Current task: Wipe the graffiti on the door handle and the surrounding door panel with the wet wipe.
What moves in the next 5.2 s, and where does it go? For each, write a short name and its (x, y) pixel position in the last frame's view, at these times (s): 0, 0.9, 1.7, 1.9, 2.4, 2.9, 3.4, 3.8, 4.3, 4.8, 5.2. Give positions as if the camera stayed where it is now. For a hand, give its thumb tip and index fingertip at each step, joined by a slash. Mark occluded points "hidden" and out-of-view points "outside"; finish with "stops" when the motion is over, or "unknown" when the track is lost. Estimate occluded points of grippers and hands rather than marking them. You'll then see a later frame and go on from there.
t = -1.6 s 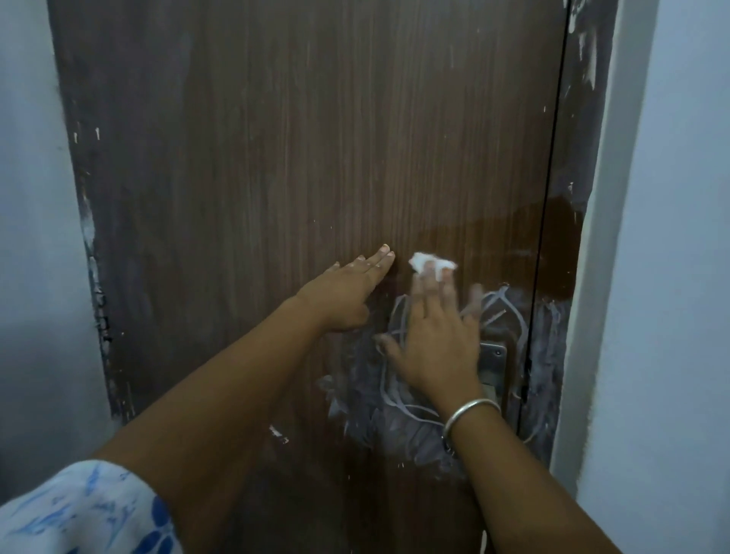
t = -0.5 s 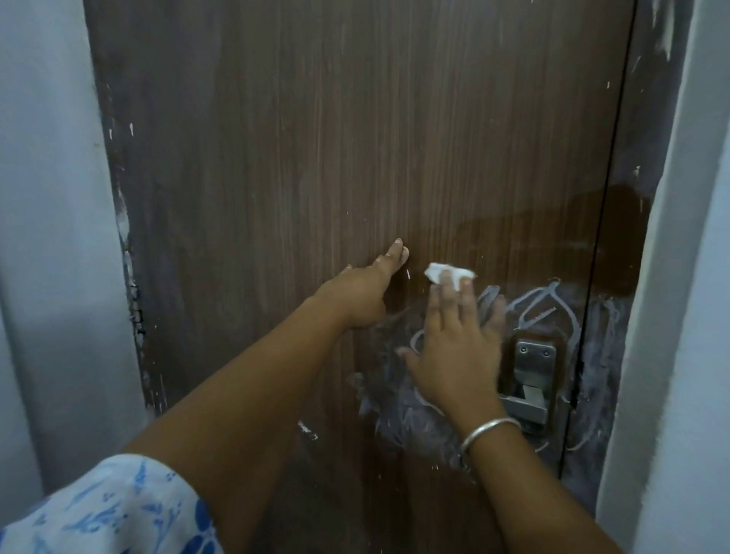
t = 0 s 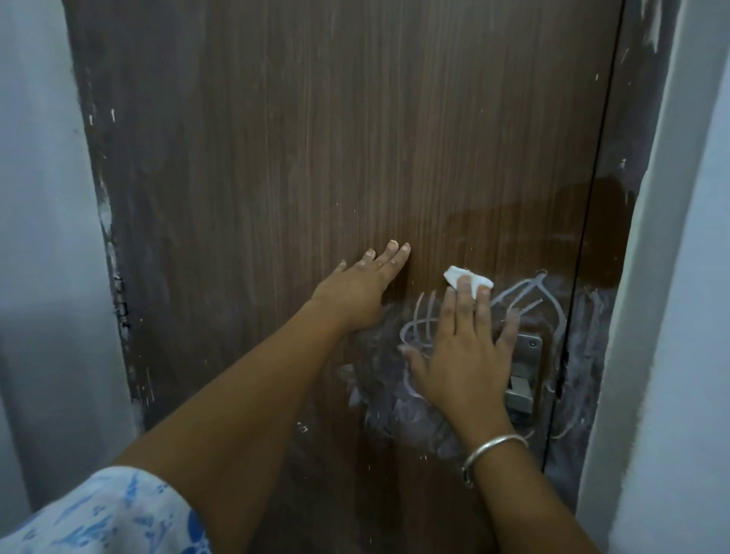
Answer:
white wet wipe: (468, 281) (590, 275) (594, 313) (595, 299) (591, 326) (589, 352) (581, 400) (573, 458) (555, 485) (537, 441) (554, 414)
left hand: (368, 296)/(406, 242) (389, 296)/(404, 241) (396, 304)/(403, 246) (394, 306)/(401, 247) (473, 352)/(473, 294) (474, 379)/(461, 371) (458, 372)/(463, 365) (461, 373)/(464, 362) (455, 371)/(461, 359) (459, 374)/(464, 360) (464, 375)/(463, 360)
right hand: (400, 340)/(454, 279) (482, 313)/(567, 277) (497, 357)/(576, 311) (504, 347)/(576, 303) (511, 372)/(571, 324) (512, 395)/(566, 348) (507, 437)/(563, 395) (503, 489)/(561, 449) (492, 524)/(542, 483) (475, 493)/(521, 441) (489, 454)/(538, 409)

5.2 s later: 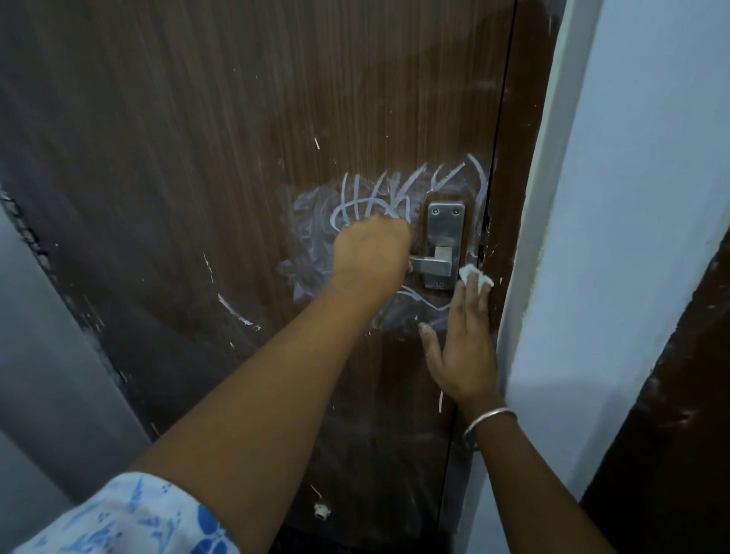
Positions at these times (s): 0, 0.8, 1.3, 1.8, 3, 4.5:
white wet wipe: (476, 276) (477, 182) (436, 167) (434, 172) (375, 183) (304, 195)
left hand: (390, 249)/(391, 236) (388, 242)/(392, 240) (379, 247)/(383, 248) (327, 227)/(335, 220) (315, 222)/(328, 178) (308, 172)/(363, 108)
right hand: (419, 319)/(462, 274) (440, 236)/(469, 178) (400, 220)/(419, 168) (371, 228)/(420, 175) (334, 252)/(369, 185) (267, 269)/(292, 197)

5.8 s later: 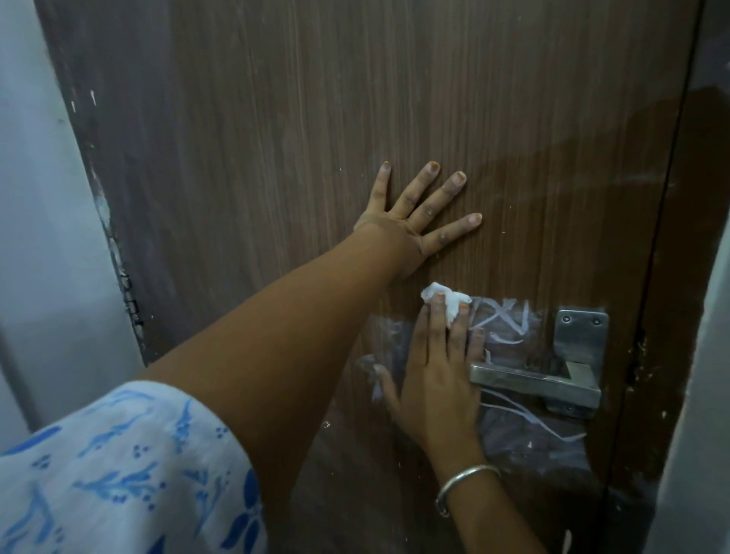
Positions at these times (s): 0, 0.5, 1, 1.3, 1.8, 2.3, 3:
white wet wipe: (446, 300) (532, 306) (475, 294) (507, 298) (524, 325) (511, 327) (472, 329)
left hand: (399, 267)/(473, 202) (393, 267)/(473, 203) (400, 269)/(473, 202) (398, 267)/(472, 204) (398, 270)/(472, 204) (428, 294)/(471, 204) (434, 255)/(517, 188)
right hand: (386, 364)/(434, 305) (443, 340)/(521, 306) (424, 352)/(468, 291) (421, 345)/(487, 294) (434, 370)/(509, 322) (441, 395)/(504, 330) (409, 395)/(466, 331)

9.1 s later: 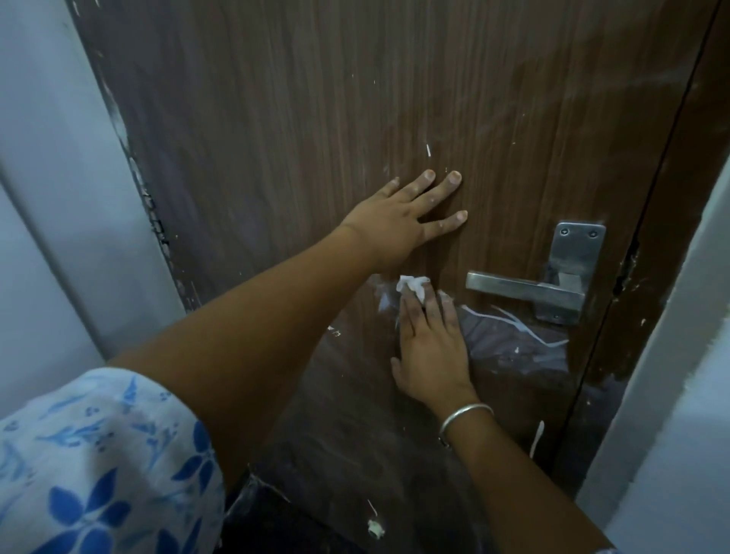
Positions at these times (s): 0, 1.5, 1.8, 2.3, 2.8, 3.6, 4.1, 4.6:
white wet wipe: (413, 287) hidden (375, 291) (376, 318) (386, 347) (401, 339) (418, 324) (437, 289)
left hand: (403, 241)/(466, 206) (381, 277)/(421, 224) (367, 284)/(398, 230) (353, 326)/(377, 277) (346, 355)/(365, 299) (355, 366)/(380, 309) (361, 370)/(383, 314) (379, 375)/(402, 313)
right hand: (398, 360)/(409, 293) (360, 336)/(357, 291) (365, 339)/(359, 287) (385, 363)/(368, 320) (400, 378)/(383, 346) (424, 385)/(403, 337) (433, 394)/(419, 323) (444, 363)/(437, 295)

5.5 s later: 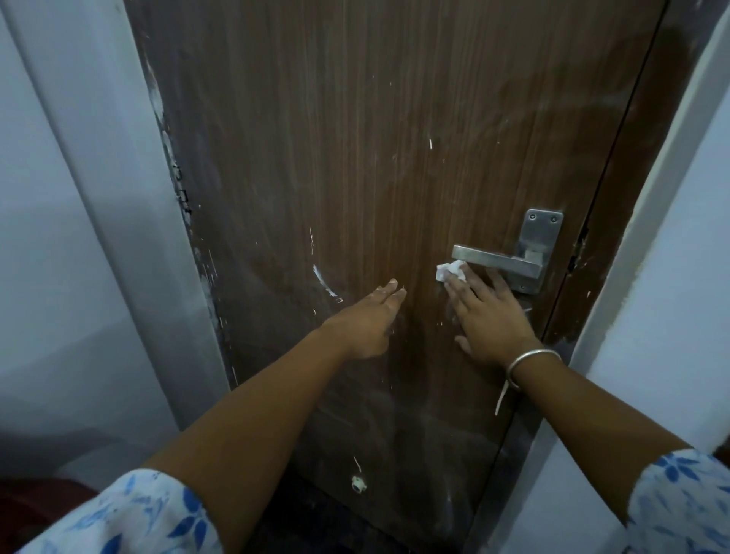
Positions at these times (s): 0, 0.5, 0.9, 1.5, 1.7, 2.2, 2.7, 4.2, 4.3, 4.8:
white wet wipe: (451, 271) (465, 327) (526, 327) (551, 346) (523, 340) (507, 331) (461, 315) (479, 313) (513, 312) (548, 314)
left hand: (378, 330)/(399, 284) (403, 329)/(425, 283) (454, 297)/(485, 233) (451, 277)/(493, 242) (454, 285)/(490, 244) (449, 287)/(488, 245) (451, 289)/(489, 244) (445, 271)/(487, 241) stops
right hand: (458, 334)/(449, 276) (480, 362)/(466, 332) (480, 379)/(508, 326) (492, 389)/(533, 348) (482, 387)/(513, 343) (472, 391)/(493, 338) (471, 368)/(464, 327) (492, 366)/(481, 321) (504, 375)/(506, 321) (497, 360)/(532, 313)

